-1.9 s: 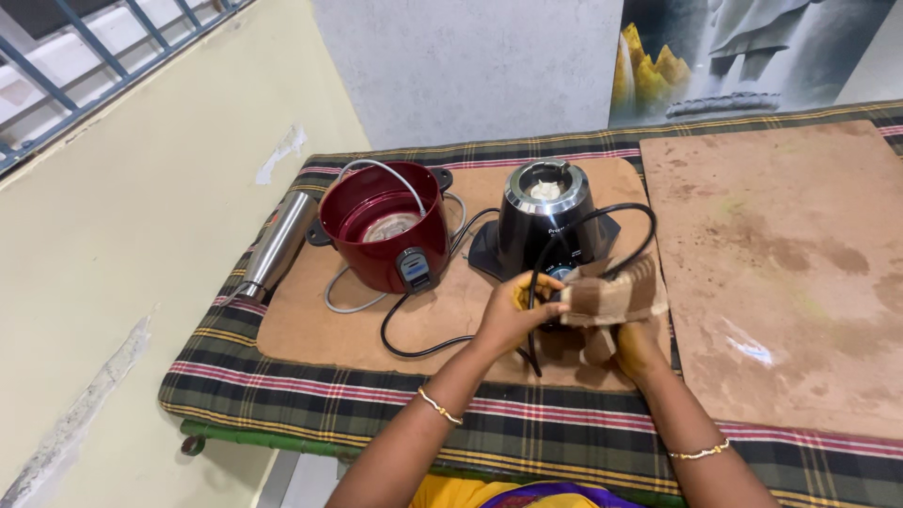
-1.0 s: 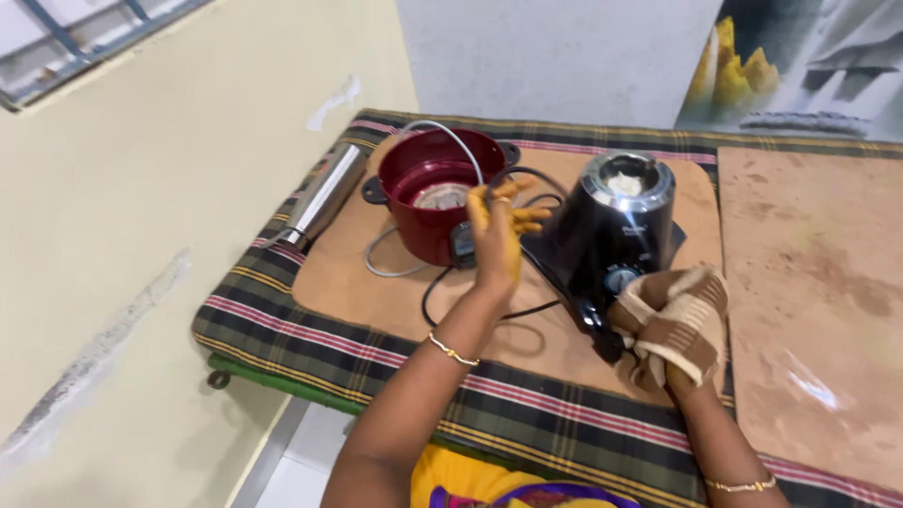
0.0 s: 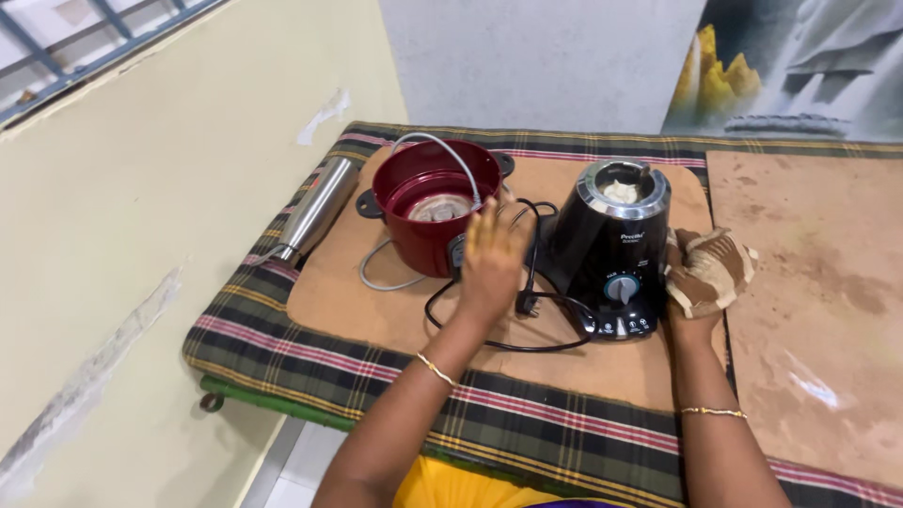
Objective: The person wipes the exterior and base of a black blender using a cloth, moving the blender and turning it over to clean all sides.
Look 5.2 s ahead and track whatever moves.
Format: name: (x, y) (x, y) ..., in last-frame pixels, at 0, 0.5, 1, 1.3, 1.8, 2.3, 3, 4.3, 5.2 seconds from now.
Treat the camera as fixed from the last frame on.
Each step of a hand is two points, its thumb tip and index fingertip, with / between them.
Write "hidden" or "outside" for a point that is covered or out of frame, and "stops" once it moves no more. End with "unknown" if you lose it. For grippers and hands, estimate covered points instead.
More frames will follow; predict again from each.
black blender base: (610, 251) (611, 258) (624, 266) (625, 267) (631, 283) (584, 268) (554, 261) (544, 241) (543, 243)
brown and beige checked cloth: (708, 271) (706, 280) (719, 289) (720, 290) (733, 302) (727, 300) (681, 301) (632, 293) (644, 281)
red rice cooker: (435, 205) (416, 194) (402, 193) stops
left hand: (509, 245)/(520, 209) (429, 211)/(430, 203) (558, 288)/(544, 236) (689, 265)/(668, 210) (671, 244)/(643, 224) (569, 237)/(542, 233) (514, 258)/(484, 257) (496, 298)/(480, 296) (485, 290)/(475, 293)
right hand: (671, 239)/(674, 237) (672, 252)/(676, 238) (682, 259)/(686, 253) (685, 263)/(699, 253) (719, 265)/(707, 259) (699, 274)/(693, 264) (659, 275)/(662, 272) (603, 309)/(615, 275) (670, 254)/(642, 250)

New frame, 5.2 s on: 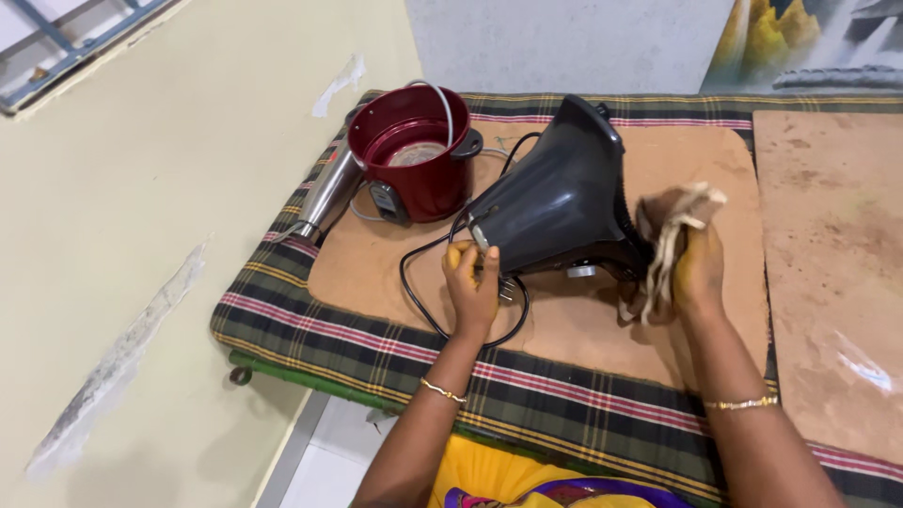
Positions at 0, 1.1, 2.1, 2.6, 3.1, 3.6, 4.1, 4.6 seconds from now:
black blender base: (560, 200) (572, 226) (576, 223) (577, 221) (594, 225) (615, 219) (611, 218) (626, 208)
brown and beige checked cloth: (670, 243) (621, 299) (628, 258) (757, 208) (753, 222) (753, 222) (750, 219) (780, 244)
left hand: (498, 250)/(487, 254) (469, 220)/(478, 210) (483, 220)/(487, 206) (572, 330)/(511, 255) (532, 274)/(517, 228) (534, 246)/(529, 223) (524, 241)/(518, 225) (499, 241)/(489, 224)
right hand: (701, 213)/(670, 210) (592, 305)/(578, 296) (604, 287)/(608, 253) (663, 180)/(664, 163) (682, 210)/(680, 222) (704, 227)/(709, 244) (725, 241)/(717, 245) (824, 258)/(829, 250)

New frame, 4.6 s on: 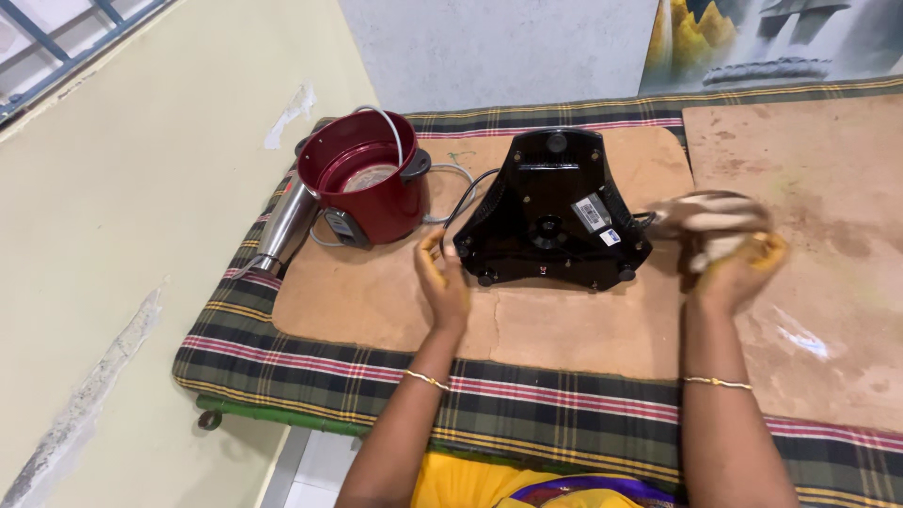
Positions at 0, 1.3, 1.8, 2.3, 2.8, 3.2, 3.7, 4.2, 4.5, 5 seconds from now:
brown and beige checked cloth: (713, 223) (612, 279) (593, 282) (577, 286) (579, 253) (582, 260) (581, 261) (581, 270) (583, 272) (576, 277)
left hand: (452, 248)/(441, 233) (589, 255)/(587, 237) (575, 247)/(576, 244) (542, 181)/(516, 144) (535, 198)/(511, 157) (532, 202)/(511, 159) (531, 203)/(510, 159) (534, 201)/(513, 160) (533, 200)/(512, 158) (517, 214)/(505, 185)
right hand: (752, 231)/(755, 223) (610, 257)/(623, 256) (572, 274)/(598, 241) (578, 236)/(574, 229) (529, 165)/(538, 153) (531, 163)/(545, 165) (525, 163)/(544, 168) (539, 171)/(555, 177) (531, 163)/(552, 172) (532, 202)/(537, 199)

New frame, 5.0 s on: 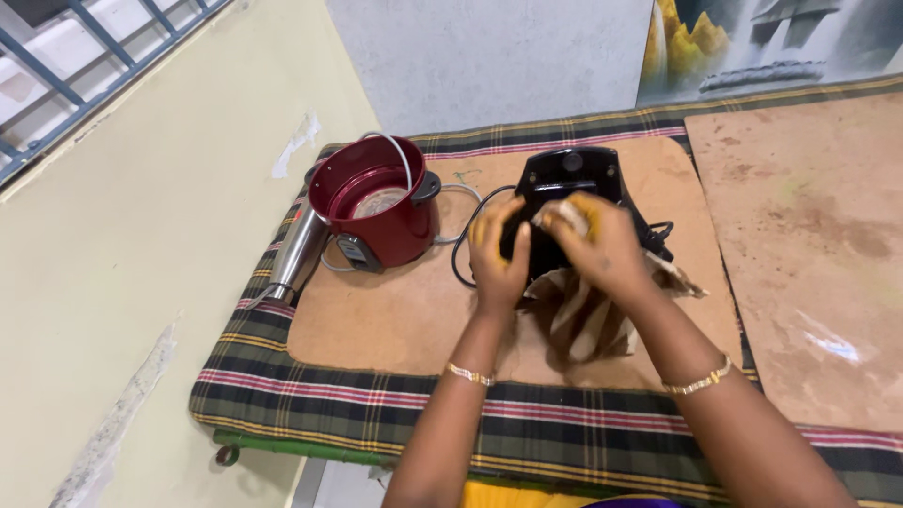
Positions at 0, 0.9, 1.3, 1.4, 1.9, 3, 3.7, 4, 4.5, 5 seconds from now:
brown and beige checked cloth: (600, 294) (578, 279) (582, 286) (582, 288) (589, 284) (592, 287) (588, 297) (598, 295) (625, 289) (625, 289)
left hand: (533, 232)/(520, 205) (537, 206)/(518, 164) (535, 206)/(516, 168) (536, 208)/(516, 168) (526, 208)/(520, 171) (530, 153)/(525, 176) (524, 153)/(516, 178) (522, 164)/(519, 182) (487, 206)/(471, 189) (509, 174)/(483, 170)
right hand: (549, 221)/(552, 216) (531, 211)/(533, 179) (559, 216)/(543, 166) (567, 232)/(550, 184) (545, 232)/(521, 184) (576, 181)/(580, 128) (620, 199)/(625, 173) (632, 187)/(634, 175) (652, 181)/(633, 177) (621, 187)/(628, 163)

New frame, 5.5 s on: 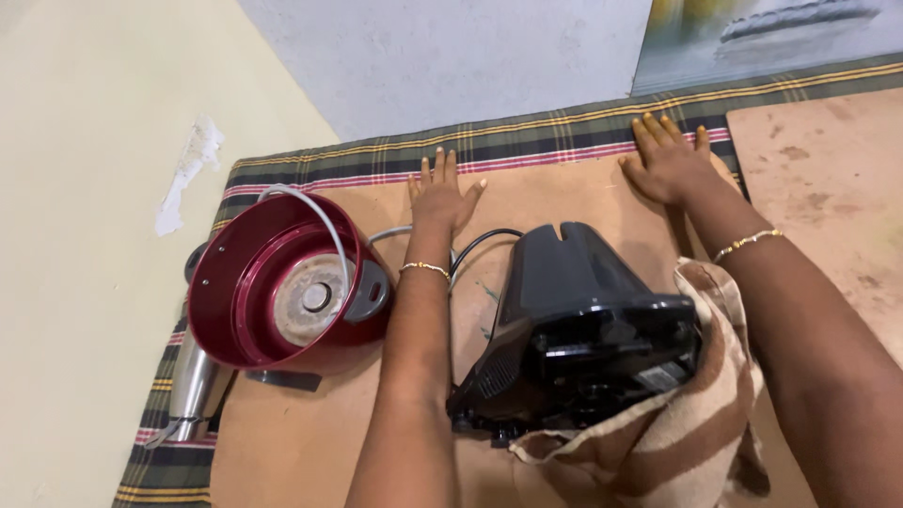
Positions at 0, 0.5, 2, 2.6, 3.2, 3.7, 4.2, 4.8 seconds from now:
black blender base: (578, 336) (578, 336) (578, 336) (566, 339) (561, 336) (597, 419) (606, 405) (591, 370)
brown and beige checked cloth: (684, 416) (684, 416) (684, 416) (705, 462) (636, 487) (650, 467) (664, 463) (650, 470)
left hand: (486, 183)/(449, 152) (488, 159)/(444, 133) (490, 233)/(485, 241) (510, 255)/(517, 276) (490, 255)/(496, 264) (547, 264)/(581, 279) (526, 263)/(559, 288) (513, 247)/(529, 248)
right hand: (624, 160)/(640, 121) (618, 133)/(644, 101) (669, 253)/(673, 210) outside/(868, 375) (585, 409)/(577, 385) (589, 392)/(582, 364) (580, 390)/(562, 351) (611, 439)/(588, 393)

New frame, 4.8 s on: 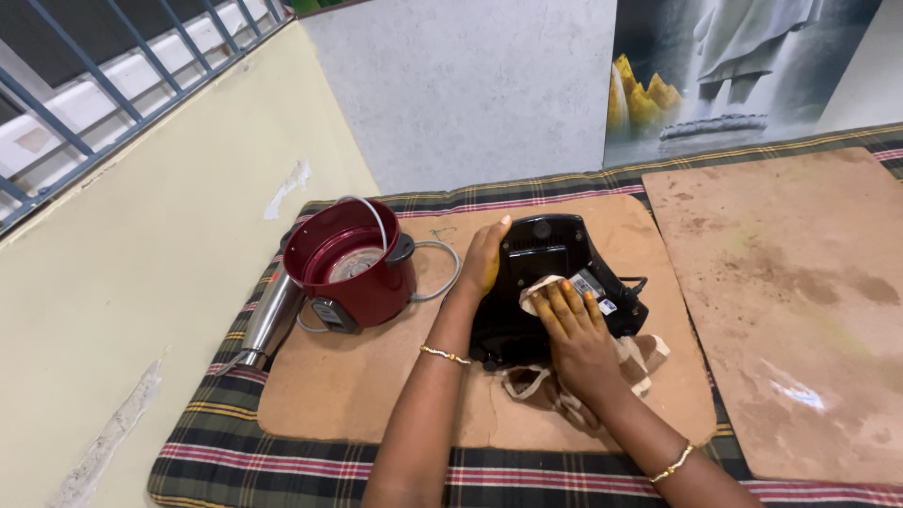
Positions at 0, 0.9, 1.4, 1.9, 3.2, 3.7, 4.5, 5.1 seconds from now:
right hand: (555, 328)/(539, 293) (555, 318)/(568, 284) (561, 307)/(573, 271) (565, 275)/(577, 238) (589, 317)/(609, 291) (600, 314)/(599, 281) (592, 303)/(596, 273) (591, 306)/(598, 272)

